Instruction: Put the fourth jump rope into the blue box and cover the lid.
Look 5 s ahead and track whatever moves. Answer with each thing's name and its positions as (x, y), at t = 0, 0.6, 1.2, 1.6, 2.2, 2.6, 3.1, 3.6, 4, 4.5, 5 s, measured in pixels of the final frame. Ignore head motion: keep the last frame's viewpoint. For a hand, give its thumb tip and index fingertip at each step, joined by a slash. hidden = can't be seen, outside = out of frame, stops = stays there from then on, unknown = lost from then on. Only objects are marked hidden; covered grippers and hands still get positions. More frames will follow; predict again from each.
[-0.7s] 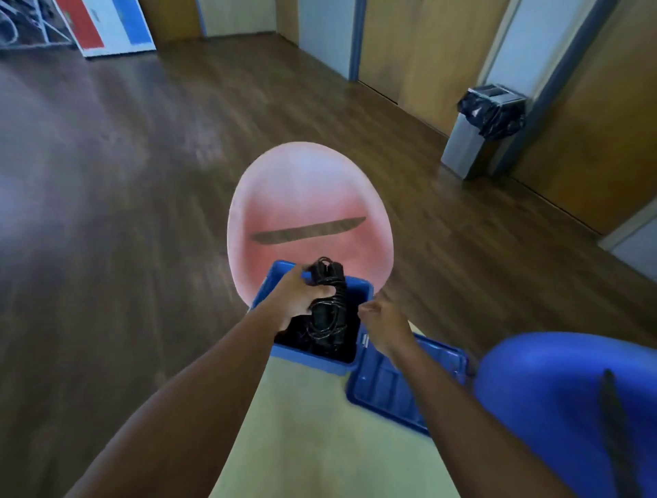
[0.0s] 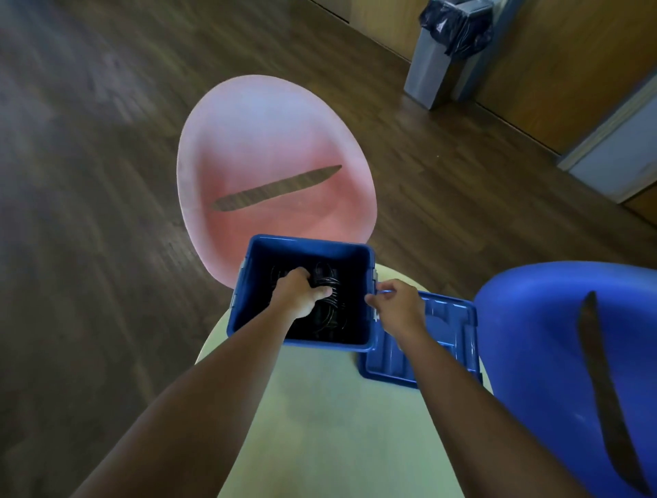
black coiled jump rope: (325, 301) (346, 308) (346, 308) (346, 308) (346, 308) (346, 308) hidden hidden hidden hidden hidden
blue box lid with handle: (423, 341) (423, 341) (431, 342) (427, 341) (527, 265) (413, 262) (312, 297) (306, 292) stops
blue plastic storage box: (304, 293) (317, 299) (317, 299) (317, 299) (317, 299) (317, 299) (311, 315) (305, 309) stops
left hand: (331, 287)/(313, 284) (358, 279)/(342, 257) (405, 319)/(379, 295) (396, 330)/(367, 318) (449, 231)/(469, 235) (330, 254)/(334, 249) (235, 295)/(242, 284) (239, 290)/(236, 282) (240, 295)/(236, 302) (227, 290)/(229, 287) (246, 290)/(242, 297)
right hand: (367, 295)/(375, 291) (418, 295)/(411, 300) (465, 359)/(481, 334) (481, 363)/(478, 351) (599, 281)/(559, 284) (478, 263)/(465, 260) (384, 310)/(380, 295) (374, 301)/(371, 314) (378, 299)/(377, 301) (373, 305)/(373, 302) (364, 299)/(366, 300)

